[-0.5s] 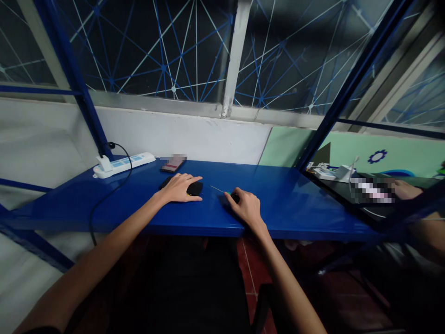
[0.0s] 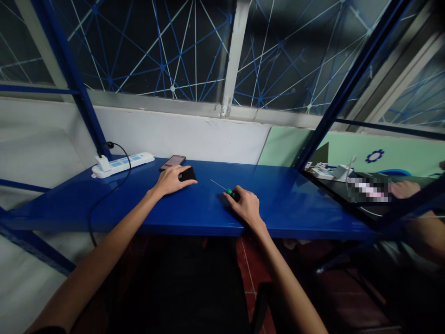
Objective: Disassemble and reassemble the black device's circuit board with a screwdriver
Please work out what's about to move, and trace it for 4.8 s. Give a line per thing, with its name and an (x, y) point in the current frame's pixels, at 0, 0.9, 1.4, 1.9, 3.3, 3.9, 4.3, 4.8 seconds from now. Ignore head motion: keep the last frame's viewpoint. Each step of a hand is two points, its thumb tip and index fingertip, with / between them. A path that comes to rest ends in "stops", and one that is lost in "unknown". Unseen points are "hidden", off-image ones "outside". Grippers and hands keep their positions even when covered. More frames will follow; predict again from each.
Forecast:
black rectangular device: (181, 177) (185, 191) (184, 192) (184, 190) (184, 190) (183, 189) (182, 189) (178, 188)
green and black screwdriver: (229, 192) (211, 182) (214, 180) (222, 195) (221, 198) stops
left hand: (195, 182)/(191, 167) (190, 177)/(195, 173) (189, 178)/(193, 176) (187, 176)/(186, 178) (190, 177)/(184, 185) (189, 176)/(182, 187) (193, 183)/(190, 186) (201, 204)/(198, 190)
right hand: (225, 193)/(234, 197) (200, 184)/(211, 185) (210, 177)/(215, 184) (218, 195)/(224, 202) (219, 196)/(227, 204) (216, 199)/(225, 198) (216, 197)/(224, 197) (216, 199)/(225, 202)

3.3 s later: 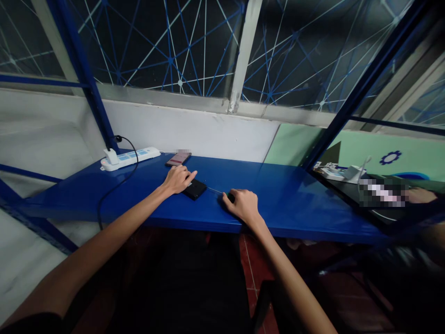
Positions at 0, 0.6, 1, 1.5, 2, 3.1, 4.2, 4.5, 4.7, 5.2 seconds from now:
left hand: (196, 173)/(189, 181) (195, 172)/(187, 183) (199, 179)/(195, 182) (206, 200)/(204, 186) (206, 197)/(203, 186) stops
right hand: (225, 193)/(232, 201) (222, 196)/(230, 195) (221, 194)/(229, 194) (221, 195)/(230, 199) (223, 193)/(229, 198) (222, 195)/(230, 195) stops

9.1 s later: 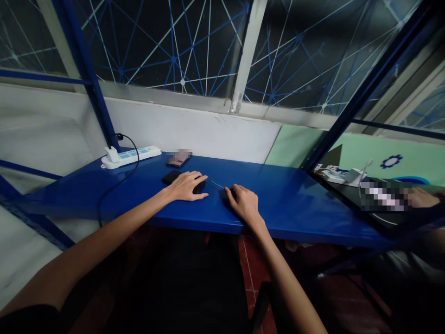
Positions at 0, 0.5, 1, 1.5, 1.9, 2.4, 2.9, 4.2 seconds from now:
green and black screwdriver: (227, 190) (227, 190) (228, 189) (224, 199) stops
right hand: (227, 189)/(232, 195) (226, 189)/(231, 195) (226, 188)/(232, 195) (220, 196)/(229, 204) (219, 195)/(228, 204) (219, 196)/(228, 204) (220, 200)/(225, 198) (219, 201)/(225, 198)

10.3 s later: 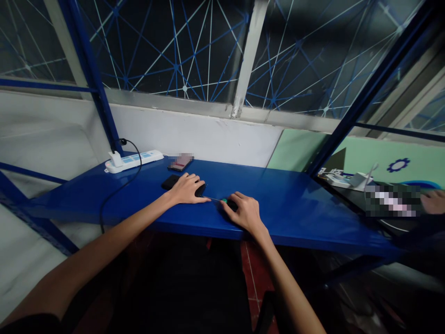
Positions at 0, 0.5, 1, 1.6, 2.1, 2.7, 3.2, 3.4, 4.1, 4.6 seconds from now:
black rectangular device: (184, 186) (183, 186) (184, 186) (184, 186) (184, 186) (184, 185) (185, 186) (187, 187) (187, 154) (191, 165)
green and black screwdriver: (225, 201) (224, 201) (225, 202) (224, 203) (226, 201) (231, 197) (233, 194) (232, 193) (227, 190) hidden
left hand: (210, 201)/(204, 185) (210, 200)/(204, 185) (209, 200)/(204, 185) (209, 200)/(204, 185) (210, 199)/(206, 184) (206, 186)/(208, 187) (204, 180)/(204, 175) (194, 196)/(199, 180) (192, 154)/(195, 148) (181, 153)/(195, 153)
right hand: (223, 201)/(229, 204) (221, 204)/(229, 203) (223, 202)/(227, 203) (222, 205)/(228, 202) (222, 203)/(230, 202) (226, 198)/(234, 199) (232, 197)/(235, 196) (233, 196)/(236, 196) (222, 171)/(229, 173) (196, 164)/(208, 176)

